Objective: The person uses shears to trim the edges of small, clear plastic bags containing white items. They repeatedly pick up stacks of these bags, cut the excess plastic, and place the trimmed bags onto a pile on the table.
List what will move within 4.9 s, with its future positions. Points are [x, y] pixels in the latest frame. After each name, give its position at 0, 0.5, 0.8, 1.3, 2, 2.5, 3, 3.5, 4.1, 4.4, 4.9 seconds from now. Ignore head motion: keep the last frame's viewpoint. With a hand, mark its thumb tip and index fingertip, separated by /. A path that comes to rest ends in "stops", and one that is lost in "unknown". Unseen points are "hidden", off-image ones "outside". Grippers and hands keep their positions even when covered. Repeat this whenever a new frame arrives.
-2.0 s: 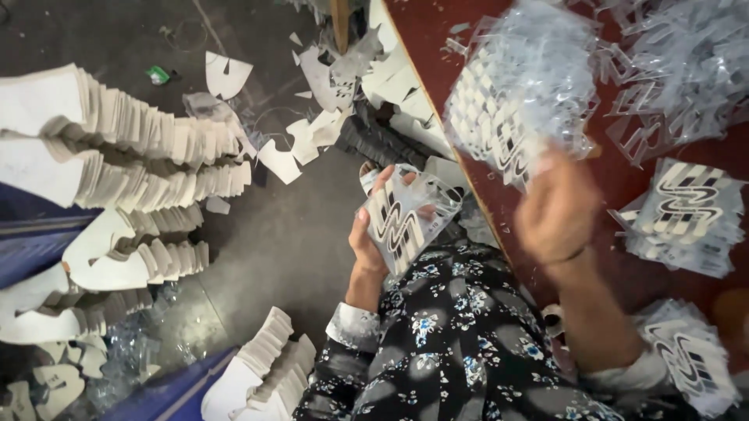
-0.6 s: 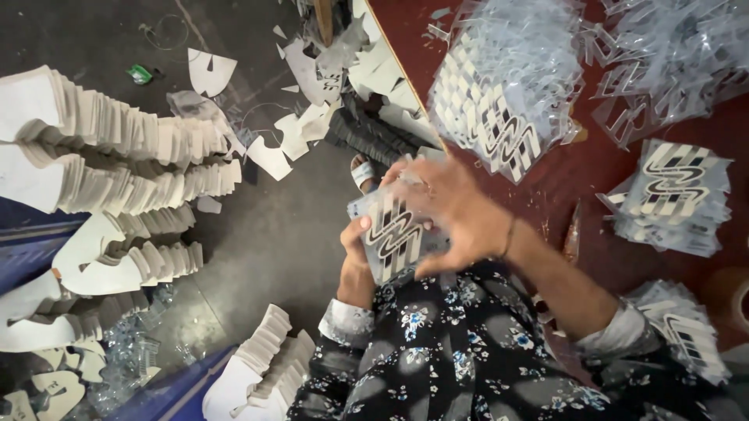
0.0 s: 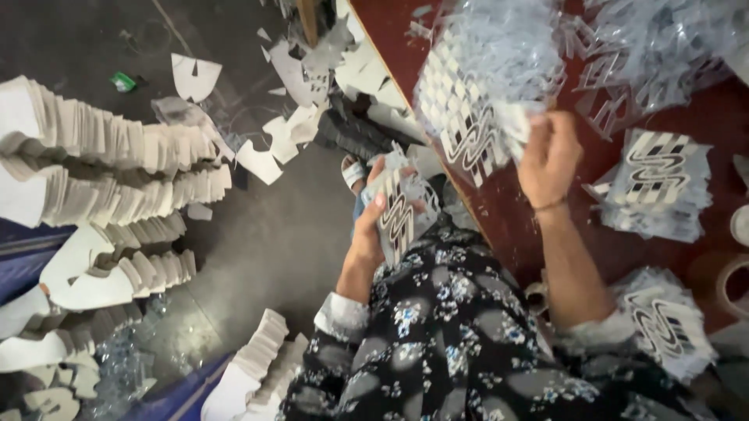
stack of clear bags with white logos: [401, 210] [387, 202] [388, 206] [385, 208] [384, 218] [385, 218] [383, 206] [389, 206] [390, 204] [389, 206] [386, 212]
left hand: [378, 196]/[379, 158] [353, 201]/[364, 159] [339, 198]/[361, 159] [344, 199]/[360, 159] [350, 219]/[370, 155] [348, 215]/[374, 163] [348, 198]/[355, 156] [341, 206]/[366, 159] [340, 196]/[365, 160] [342, 197]/[365, 161] [361, 214]/[365, 159]
right hand: [534, 123]/[529, 126] [445, 161]/[455, 139] [471, 161]/[475, 144] [478, 153]/[473, 148] [416, 206]/[414, 182] [409, 202]/[412, 152] [504, 125]/[503, 115] [448, 148]/[454, 140] [472, 156]/[471, 141] [455, 179]/[463, 160] [393, 230]/[384, 205]

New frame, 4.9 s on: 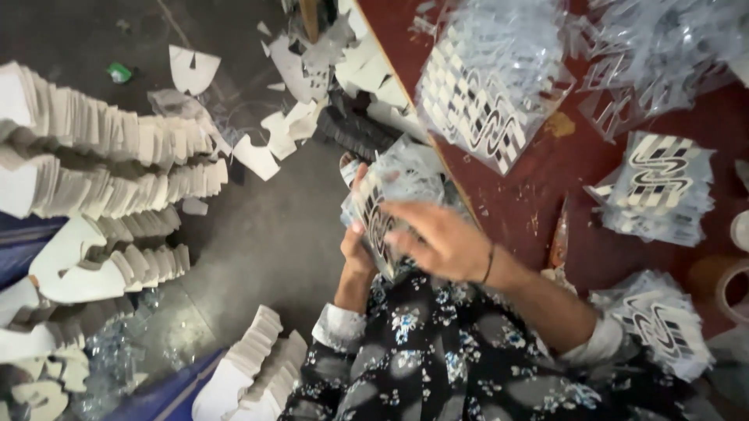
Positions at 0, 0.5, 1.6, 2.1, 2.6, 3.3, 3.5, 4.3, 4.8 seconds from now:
metal shears with cloth-wrapped handles: [558, 251] [558, 251] [558, 251] [558, 251] [558, 251] hidden hidden [563, 277] [548, 276]
stack of clear bags with white logos: [384, 216] [387, 214] [384, 212] [385, 215] [383, 221] [547, 264] [536, 251] [489, 200] [473, 192]
left hand: [358, 217]/[363, 162] [321, 203]/[361, 165] [344, 203]/[359, 167] [359, 211]/[361, 169] [356, 223]/[372, 170] [478, 291]/[543, 207] [498, 289]/[519, 215] [459, 197]/[466, 188] [451, 190]/[454, 179]
right hand: [391, 235]/[382, 209] [492, 143]/[498, 136] [452, 129]/[484, 82] [478, 144]/[477, 137] [396, 224]/[392, 205] [550, 273]/[557, 271] [553, 264]/[557, 259] [533, 301]/[569, 298] [515, 312]/[551, 317]

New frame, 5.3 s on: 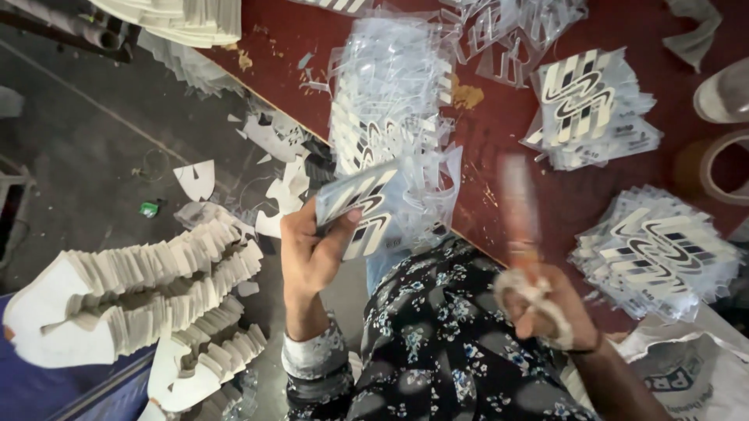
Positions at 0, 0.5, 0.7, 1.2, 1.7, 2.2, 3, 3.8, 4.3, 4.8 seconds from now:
metal shears with cloth-wrapped handles: [524, 251] [435, 250] [436, 246] [448, 237] [454, 252] [472, 237] [439, 299] [416, 262] [407, 251] [421, 267]
stack of clear bags with white logos: [374, 208] [354, 233] [370, 246] [383, 240] [388, 254] [363, 240] [355, 307] [321, 203] [336, 220] [351, 226]
left hand: [353, 214]/[355, 196] [327, 240]/[335, 214] [346, 255]/[355, 236] [371, 249]/[372, 227] [369, 269]/[378, 244] [341, 249]/[343, 223] [326, 326]/[335, 290] [309, 205]/[302, 183] [339, 223]/[319, 202] [360, 226]/[345, 205]
right hand: [525, 324]/[506, 294] [464, 325]/[429, 273] [453, 336]/[409, 218] [435, 286]/[441, 230] [455, 336]/[442, 243] [474, 296]/[473, 281] [469, 386]/[411, 290] [432, 331]/[408, 294] [402, 297]/[391, 249] [410, 298]/[401, 266]

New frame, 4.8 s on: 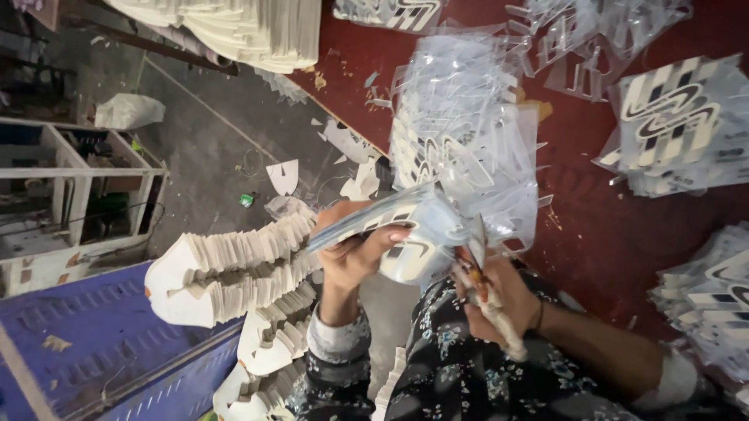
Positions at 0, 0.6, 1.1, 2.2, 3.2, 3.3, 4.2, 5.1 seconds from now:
metal shears with cloth-wrapped handles: [474, 275] [488, 279] [490, 281] [523, 276] [472, 277] [470, 279] [501, 253] [510, 217]
stack of clear bags with white logos: [392, 232] [410, 244] [407, 243] [418, 240] [390, 234] [391, 241] [434, 215] [514, 96]
left hand: [401, 233]/[387, 211] [420, 246]/[415, 225] [415, 246]/[409, 224] [406, 254]/[399, 223] [389, 242]/[385, 216] [390, 249]/[384, 223] [433, 217]/[432, 190] [517, 98]/[519, 47]
right hand: [460, 305]/[452, 273] [478, 317]/[464, 283] [478, 325]/[466, 281] [514, 299]/[491, 285] [504, 365]/[466, 279] [498, 369]/[456, 278] [470, 308]/[477, 302] [470, 300]/[478, 199]

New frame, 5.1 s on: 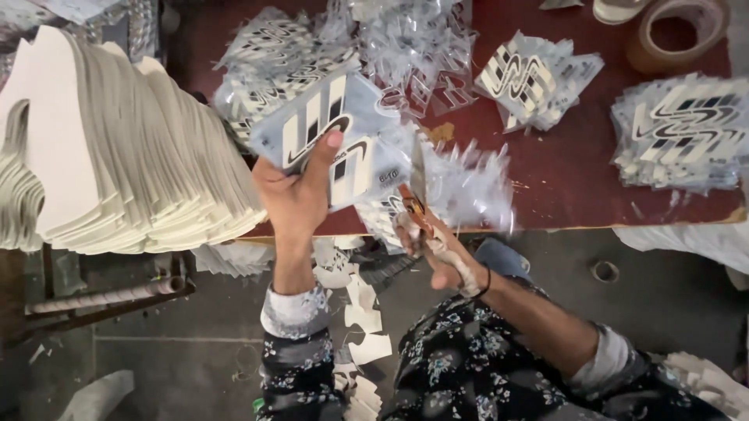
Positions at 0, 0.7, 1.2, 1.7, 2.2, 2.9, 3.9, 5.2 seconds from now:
metal shears with cloth-wrapped handles: [418, 210] [397, 135] [408, 114] [412, 119] [407, 93] [378, 69] [363, 40] [505, 167]
stack of clear bags with white logos: [334, 138] [296, 83] [330, 104] [351, 110] [352, 84] [293, 53] outside [309, 99]
stack of clear bags with white logos: [532, 80] [532, 80] [532, 80] [532, 80] [532, 80] [532, 80] [532, 80] [504, 67]
left hand: [333, 137]/[319, 119] [294, 42]/[281, 32] [321, 25]/[304, 22] [337, 37]/[324, 25] [335, 0]/outside outside outside [479, 72]/[462, 77]
right hand: [431, 279]/[397, 216] [401, 164]/[388, 163] [403, 142]/[394, 127] [406, 159]/[398, 128] [399, 124]/[388, 101] [377, 90]/[365, 91] [359, 92]/[353, 77] [538, 84]/[554, 79]

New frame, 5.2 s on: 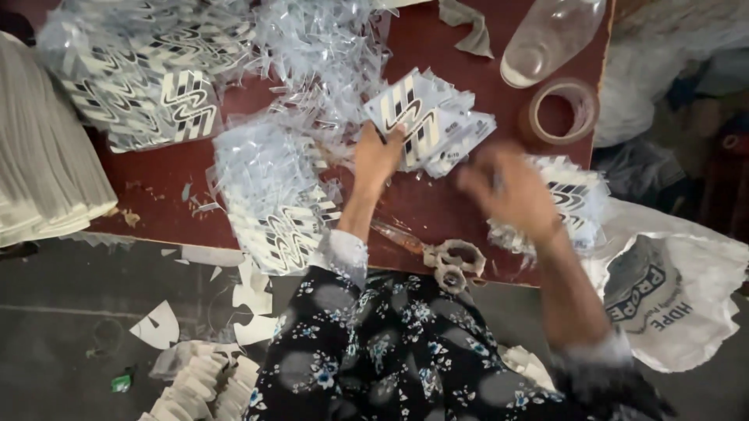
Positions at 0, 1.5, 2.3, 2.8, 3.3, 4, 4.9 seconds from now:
stack of clear bags with white logos: [427, 120] [444, 133] [386, 185] stops
thin stack of clear logo bags: hidden hidden [263, 339] [269, 361] [281, 346] [256, 374] [275, 375]
left hand: [401, 130]/[382, 126] [294, 135]/[289, 107] [252, 355]/[252, 314] [258, 380]/[251, 337] [267, 361]/[270, 307] [220, 401]/[232, 332] [244, 409]/[244, 343]
right hand: [459, 182]/[475, 173] [364, 132]/[366, 118] [287, 338]/[282, 339] [283, 250]/[283, 236] [280, 270]/[274, 264] [245, 300]/[236, 290] [289, 226]/[288, 225]

